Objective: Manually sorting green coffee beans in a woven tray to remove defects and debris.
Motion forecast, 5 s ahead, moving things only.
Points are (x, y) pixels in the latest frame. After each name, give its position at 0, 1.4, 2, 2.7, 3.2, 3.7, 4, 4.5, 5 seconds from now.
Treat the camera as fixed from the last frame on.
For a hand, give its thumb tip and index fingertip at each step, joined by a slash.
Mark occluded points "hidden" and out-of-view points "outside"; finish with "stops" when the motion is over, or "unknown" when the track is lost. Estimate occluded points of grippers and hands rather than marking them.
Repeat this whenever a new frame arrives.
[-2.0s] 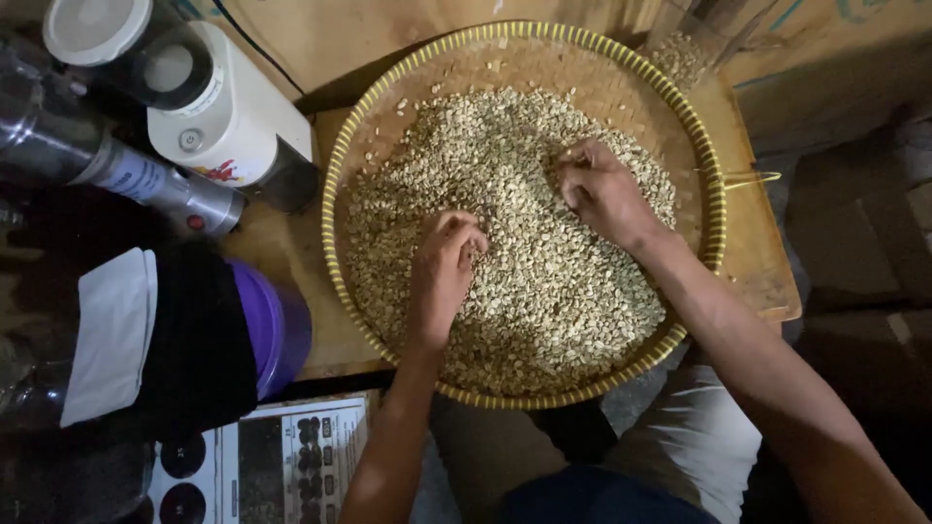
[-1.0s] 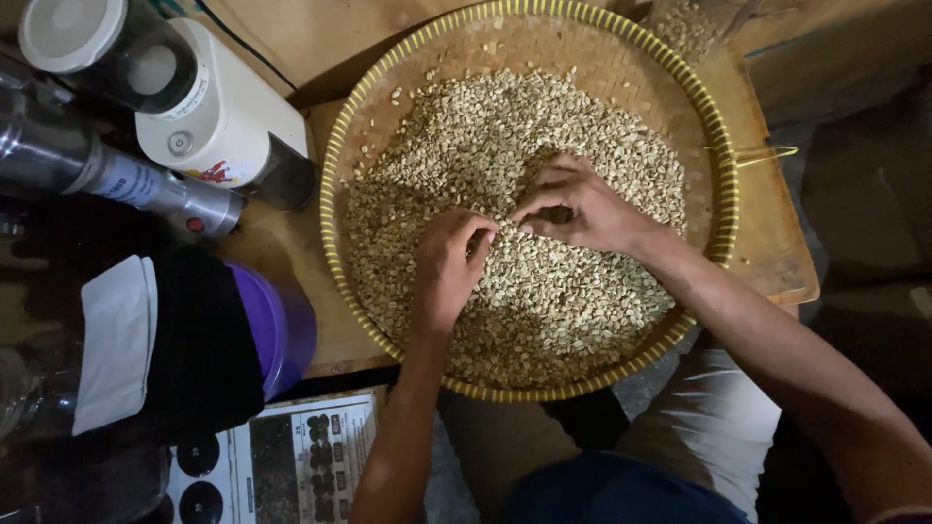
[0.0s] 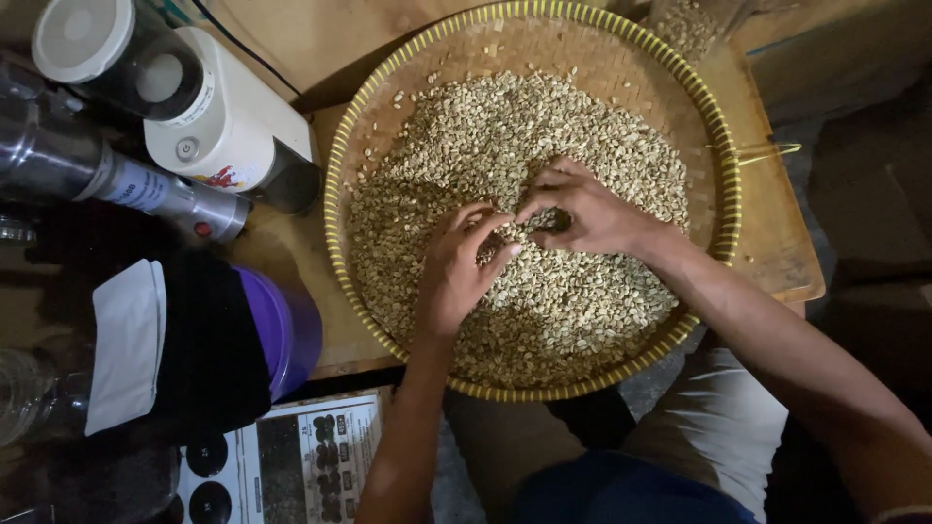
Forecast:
single green coffee bean: hidden hidden hidden hidden hidden (521, 245) (513, 238) (472, 222) (471, 223)
left hand: (516, 245)/(509, 220) (517, 250)/(513, 233) (533, 262)/(533, 255) (532, 266)/(537, 259) (517, 252)/(520, 246) (515, 247)/(522, 241) (506, 242)/(510, 233) (470, 225)/(472, 217) (464, 223)/(465, 213)
right hand: (533, 244)/(522, 220) (532, 244)/(525, 225) (537, 220)/(535, 203) (541, 207)/(542, 196) (541, 202)/(544, 189) (541, 202)/(542, 190) (544, 201)/(543, 195) (485, 224)/(478, 219) (481, 230)/(481, 216)

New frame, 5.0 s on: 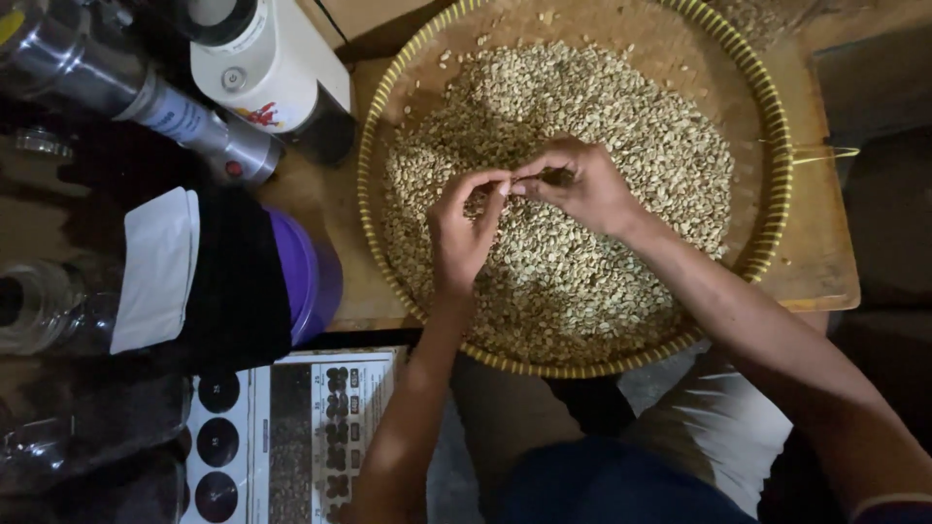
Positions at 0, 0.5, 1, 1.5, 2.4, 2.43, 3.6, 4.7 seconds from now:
left hand: (503, 184)/(506, 174) (567, 241)/(552, 199) (531, 206)/(533, 187) (536, 211)/(534, 193) (561, 231)/(560, 195) (556, 227)/(559, 198) (535, 203)/(544, 189) (581, 246)/(559, 169)
right hand: (518, 194)/(520, 180) (569, 128)/(555, 127) (615, 104)/(630, 120) (641, 75)/(631, 123) (622, 86)/(608, 108) (619, 88)/(603, 109) (631, 164)/(598, 156) (684, 162)/(656, 148)

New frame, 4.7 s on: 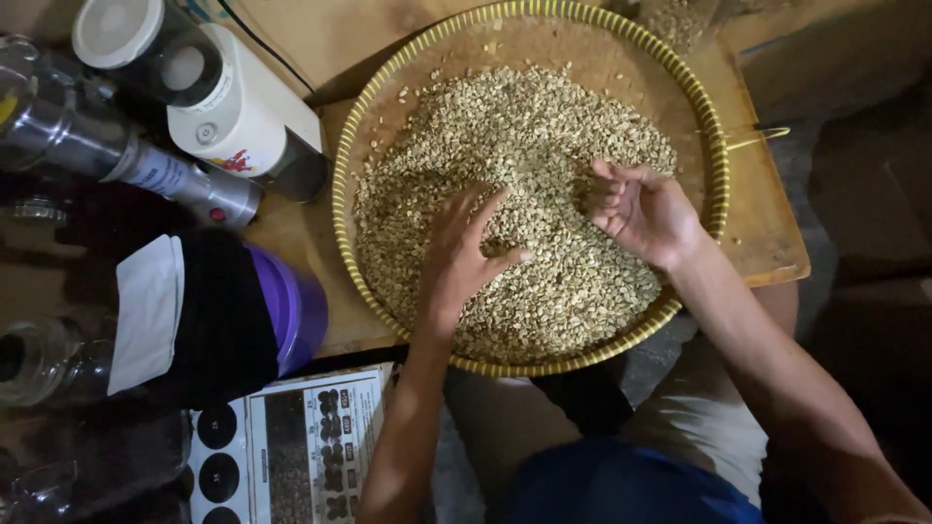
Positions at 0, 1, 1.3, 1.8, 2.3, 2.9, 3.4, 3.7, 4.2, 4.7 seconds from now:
left hand: (536, 256)/(508, 186) (498, 230)/(498, 219) (484, 219)/(488, 203) (481, 225)/(479, 218) (443, 211)/(443, 197) (461, 207)/(458, 192) (459, 198)/(460, 195) (463, 197)/(461, 191) (471, 203)/(463, 198) (475, 196)/(470, 182)
right hand: (622, 167)/(594, 157) (621, 164)/(593, 168) (550, 240)/(533, 232) (530, 160)/(510, 137) (491, 172)/(484, 159) (508, 159)/(495, 149) (522, 155)/(503, 147) (520, 153)/(507, 143) (528, 143)/(518, 130) (502, 171)/(497, 162)

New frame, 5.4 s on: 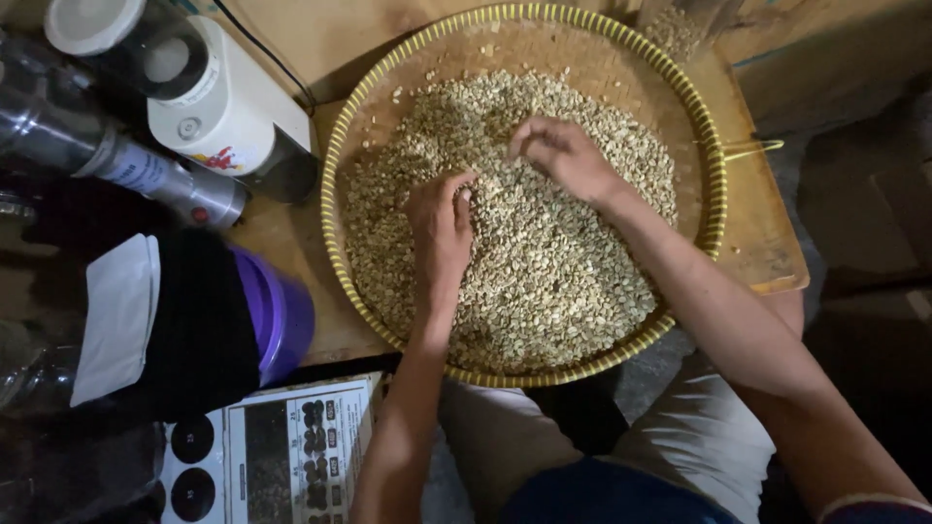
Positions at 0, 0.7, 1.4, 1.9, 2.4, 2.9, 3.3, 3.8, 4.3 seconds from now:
left hand: (469, 196)/(476, 175) (472, 192)/(480, 174) (492, 208)/(495, 187) (461, 200)/(458, 181) (519, 240)/(505, 220) (518, 266)/(515, 250) (516, 264)/(514, 253) (481, 213)/(471, 207) (479, 211)/(471, 209)
right hand: (514, 145)/(507, 152) (555, 97)/(554, 122) (569, 105)/(543, 96) (597, 90)/(566, 79) (534, 114)/(538, 143) (522, 142)/(538, 154) (519, 146)/(520, 155) (517, 188)/(507, 185) (493, 215)/(479, 203)

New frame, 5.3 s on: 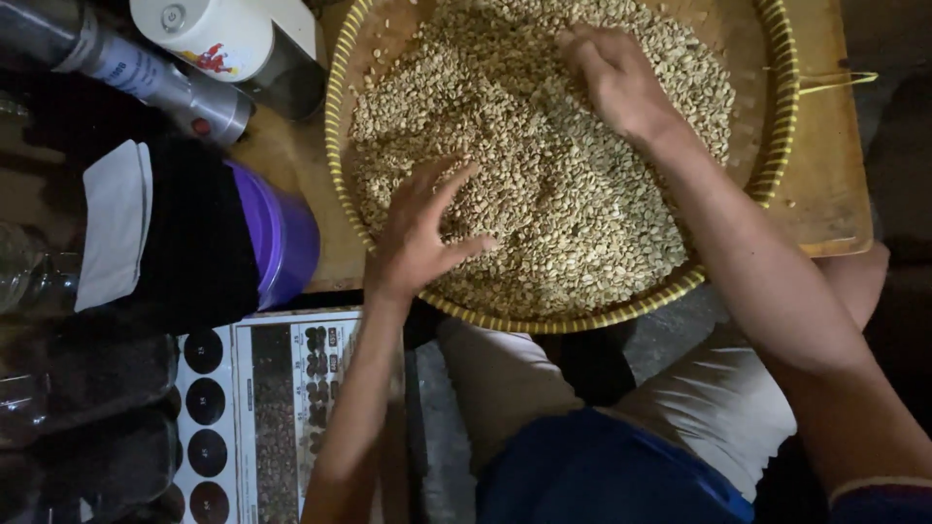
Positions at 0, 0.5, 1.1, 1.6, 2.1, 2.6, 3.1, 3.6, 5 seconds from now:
left hand: (494, 240)/(478, 166) (546, 153)/(515, 75) (455, 138)/(447, 97) (467, 148)/(466, 153) (500, 169)/(495, 161) (498, 172)/(496, 164) (503, 165)/(499, 167) (448, 137)/(452, 112) (443, 146)/(455, 146)
right hand: (567, 38)/(580, 87) (563, 51)/(577, 96) (559, 50)/(580, 102) (590, 25)/(603, 48) (482, 63)/(472, 77) (522, 116)/(509, 116) (533, 123)/(515, 115) (508, 105)/(487, 88) (512, 138)/(490, 147)

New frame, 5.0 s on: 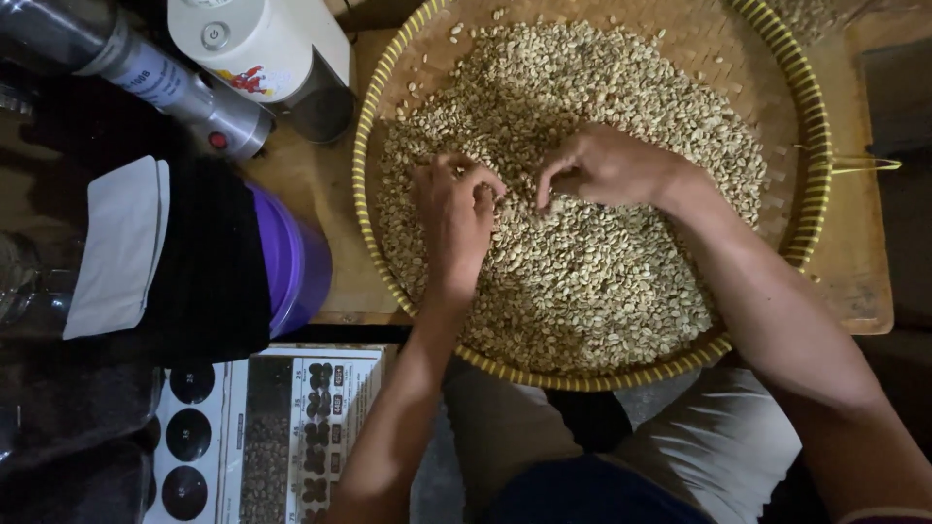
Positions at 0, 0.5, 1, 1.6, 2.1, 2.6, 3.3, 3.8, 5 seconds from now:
left hand: (485, 190)/(499, 193) (481, 195)/(502, 180) (487, 184)/(495, 177) (480, 190)/(492, 171) (475, 184)/(489, 169) (512, 202)/(515, 191) (495, 182)/(495, 168) (490, 182)/(493, 171) (494, 191)/(500, 200)
right hand: (561, 192)/(537, 198) (554, 174)/(536, 171) (557, 168)/(534, 146) (547, 158)/(538, 162) (559, 172)/(544, 160) (575, 174)/(557, 156) (563, 172)/(547, 167) (553, 162)/(540, 162) (552, 161)/(538, 153)

